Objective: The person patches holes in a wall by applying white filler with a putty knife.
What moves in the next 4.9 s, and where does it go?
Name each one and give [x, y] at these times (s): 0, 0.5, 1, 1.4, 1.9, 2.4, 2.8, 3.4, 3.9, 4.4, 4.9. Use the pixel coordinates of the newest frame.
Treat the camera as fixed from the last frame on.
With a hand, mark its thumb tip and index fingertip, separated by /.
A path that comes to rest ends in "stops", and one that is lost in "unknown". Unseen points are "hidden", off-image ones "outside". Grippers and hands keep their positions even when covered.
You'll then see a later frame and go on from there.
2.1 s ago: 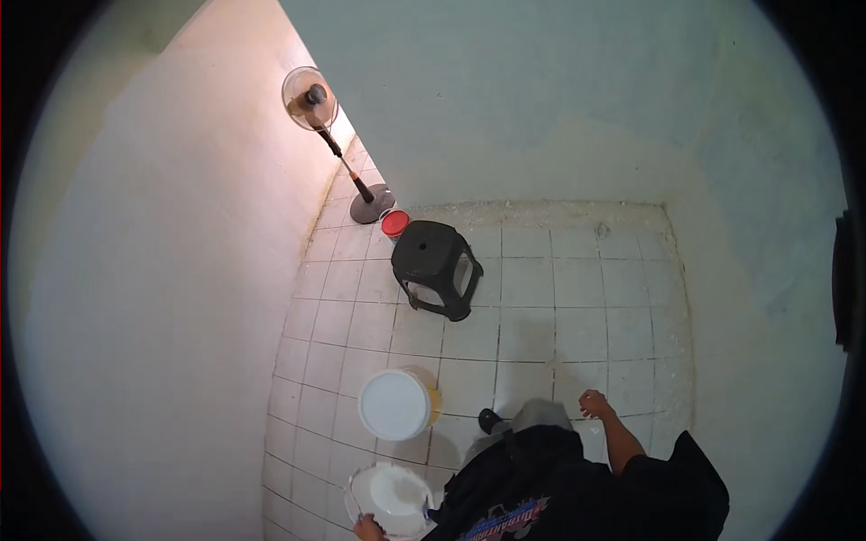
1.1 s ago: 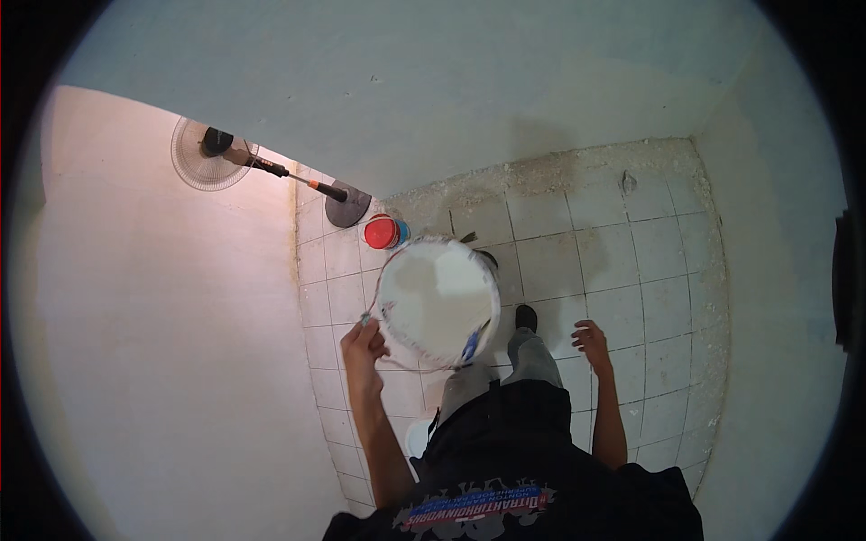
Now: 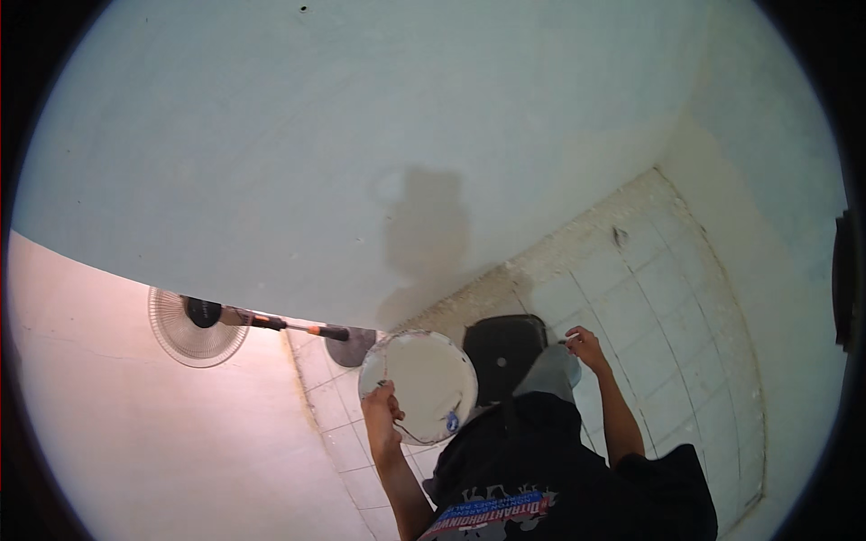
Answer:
open white paint bucket: [418, 385] [432, 302] [497, 252] [516, 291] [505, 307] stops
wide paintbrush with blue handle: [451, 418] [459, 341] [501, 290] [521, 321] [508, 337] [512, 336] [515, 339] [510, 330] [513, 312] [512, 309] [511, 304]
left hand: [388, 381]/[392, 393] [370, 340]/[371, 348] [451, 259]/[440, 279] [504, 289]/[498, 300] [486, 291]/[481, 292] [457, 331]/[467, 307] [456, 337]/[457, 320] [446, 328]/[447, 322] [444, 333]/[445, 328] [445, 344]/[446, 338] [443, 351]/[441, 344]
right hand: [571, 340]/[567, 335] [475, 346]/[490, 340] [418, 375]/[436, 360] [434, 364]/[448, 359] [438, 358]/[450, 354] [506, 350]/[505, 353] [514, 346]/[519, 354] [516, 328]/[516, 335] [521, 313]/[522, 318] [524, 308]/[527, 309] [516, 304]/[514, 300]

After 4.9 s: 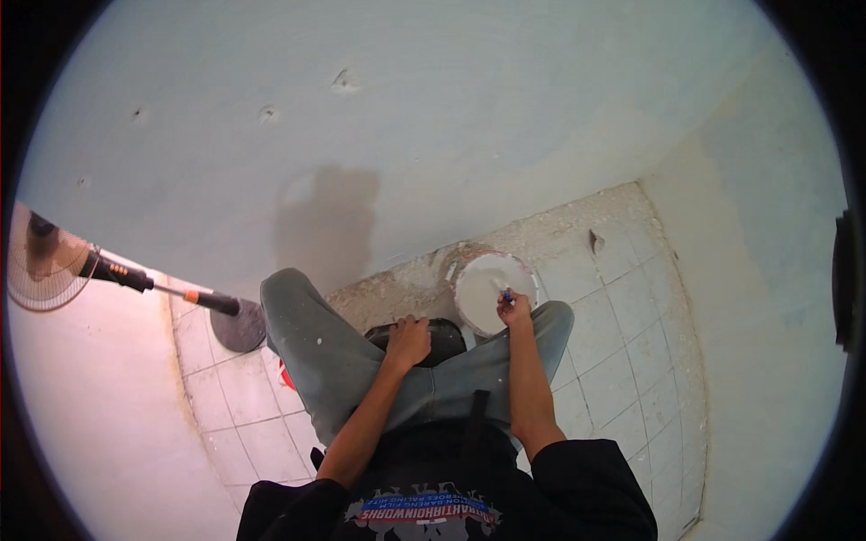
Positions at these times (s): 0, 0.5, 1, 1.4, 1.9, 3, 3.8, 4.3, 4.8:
wide paintbrush with blue handle: [503, 291] [498, 294] [494, 312] [491, 313] [499, 311] [491, 329] [481, 340] [482, 343] [499, 318]
left hand: [428, 335]/[423, 326] [427, 336]/[424, 325] [443, 334]/[437, 327] stops
right hand: [510, 291]/[507, 286] [511, 287]/[503, 285] [501, 311]/[499, 310] [497, 319]/[492, 321] [511, 328]/[503, 330] [498, 331]/[491, 335] [487, 337]/[479, 341] [483, 342]/[478, 343] [503, 335]/[497, 339]

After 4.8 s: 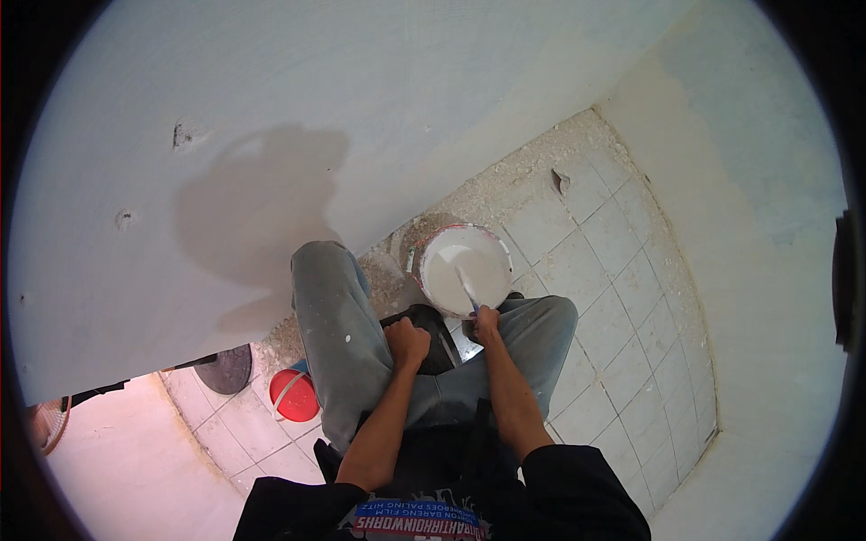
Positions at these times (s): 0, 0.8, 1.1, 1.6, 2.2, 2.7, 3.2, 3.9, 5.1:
wide paintbrush with blue handle: [470, 292] [462, 302] [459, 324] [460, 323] [445, 305] [450, 305] [458, 283] [455, 316] [474, 279]
left hand: [415, 328]/[410, 330] [412, 328]/[406, 329] [413, 328]/[407, 329] [412, 326]/[407, 327] [398, 330]/[392, 330] [402, 330]/[396, 330] [412, 327]/[406, 326] stops
right hand: [479, 308]/[473, 314] [466, 307]/[459, 313] [458, 317]/[454, 324] [461, 317]/[458, 322] [447, 310]/[443, 315] [455, 313]/[452, 316] [464, 295]/[456, 309] [461, 311]/[455, 319] [477, 287]/[459, 288]

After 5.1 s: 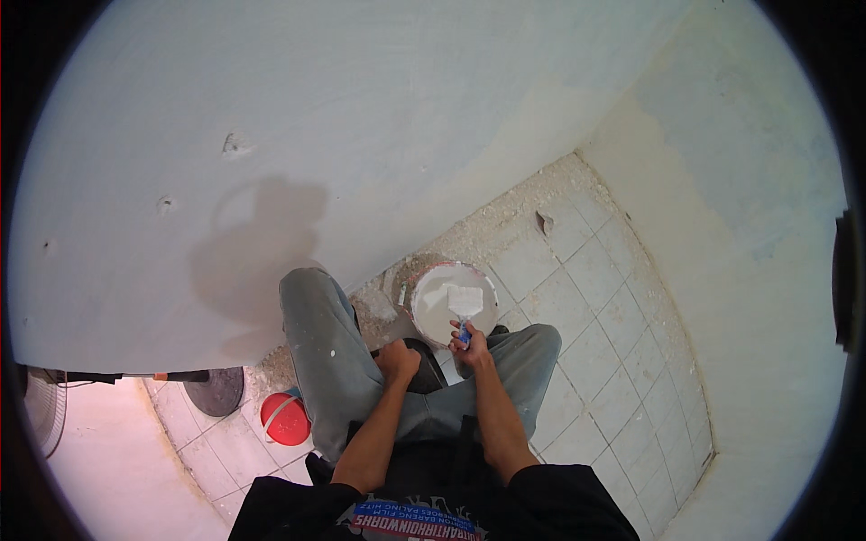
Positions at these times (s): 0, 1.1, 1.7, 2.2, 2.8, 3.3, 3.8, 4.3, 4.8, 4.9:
wide paintbrush with blue handle: [464, 312] [304, 301] [197, 390] [156, 395] hidden [137, 376] [209, 388] [79, 390] [143, 382] [174, 381]
left hand: [406, 351]/[403, 350] [310, 324]/[331, 325] [201, 401]/[214, 402] [150, 400]/[166, 409] unknown
right hand: [467, 319]/[451, 321] [326, 330]/[313, 338] [280, 387]/[285, 399] [419, 275]/[413, 288] [358, 292]/[355, 304] [363, 290]/[360, 301] [360, 289]/[357, 299] [330, 293]/[330, 305] [346, 291]/[344, 302] [346, 291]/[344, 302]

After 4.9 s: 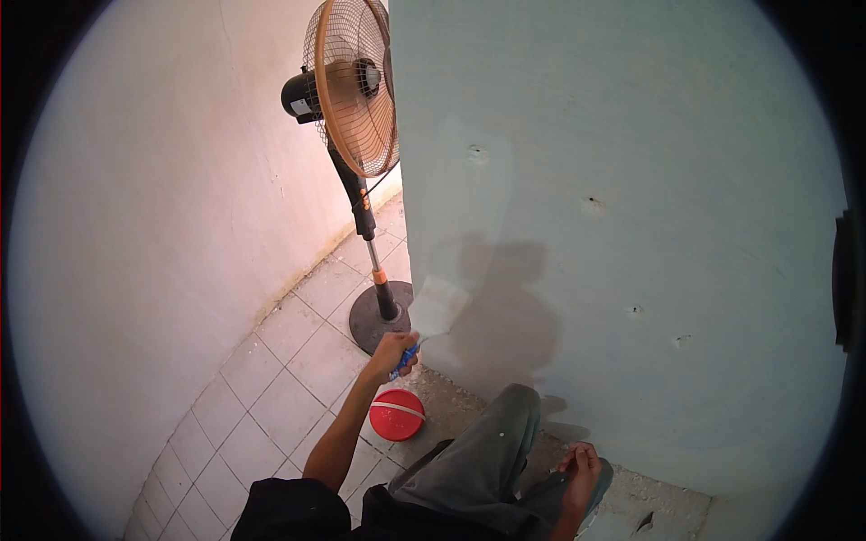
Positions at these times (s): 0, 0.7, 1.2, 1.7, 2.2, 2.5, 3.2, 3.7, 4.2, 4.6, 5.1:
wide paintbrush with blue handle: [428, 323] [409, 260] [412, 243] [410, 343] [403, 257] [393, 166] [408, 339] [401, 281] [391, 178] [378, 139] [420, 268]
left hand: [416, 332]/[415, 348] [395, 263]/[396, 291] [394, 255]/[397, 284] [405, 345]/[401, 359] [387, 257]/[389, 286] [368, 183]/[377, 220] [401, 343]/[399, 359] [390, 286]/[385, 310] [365, 182]/[369, 221] [348, 154]/[353, 193] [400, 278]/[400, 302]

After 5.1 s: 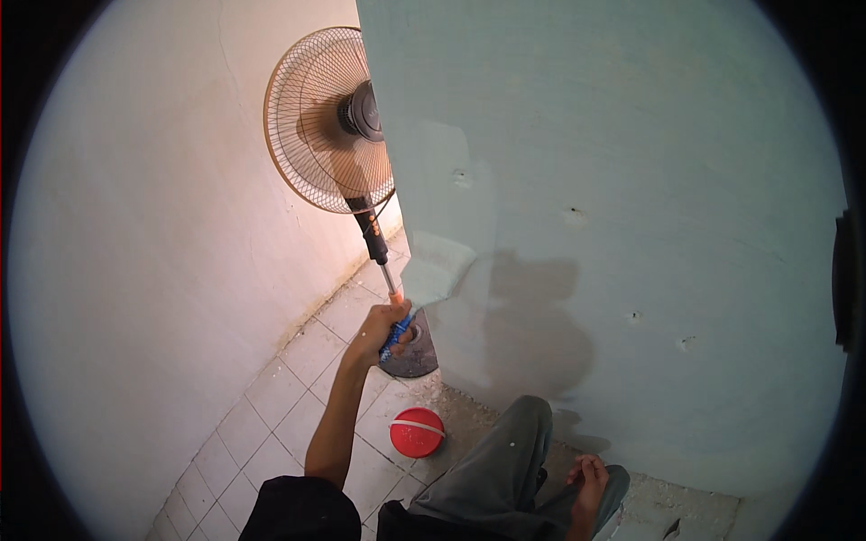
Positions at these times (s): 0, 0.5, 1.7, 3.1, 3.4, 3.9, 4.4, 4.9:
wide paintbrush with blue handle: [424, 288] [430, 346] [405, 289] [321, 91] [295, 98] [349, 45] [379, 106] [423, 296]
left hand: [405, 299]/[407, 322] [419, 352]/[418, 369] [391, 290]/[391, 314] [324, 119]/[301, 145] [295, 131]/[284, 152] [344, 87]/[332, 113] [377, 149]/[364, 154] [412, 328]/[400, 314]
right hand: [589, 457]/[578, 460] [586, 461]/[576, 464] [592, 455]/[582, 458] [592, 460]/[590, 451] [601, 459]/[594, 455] [601, 451]/[594, 443] [597, 448]/[586, 450] [596, 437]/[588, 440]

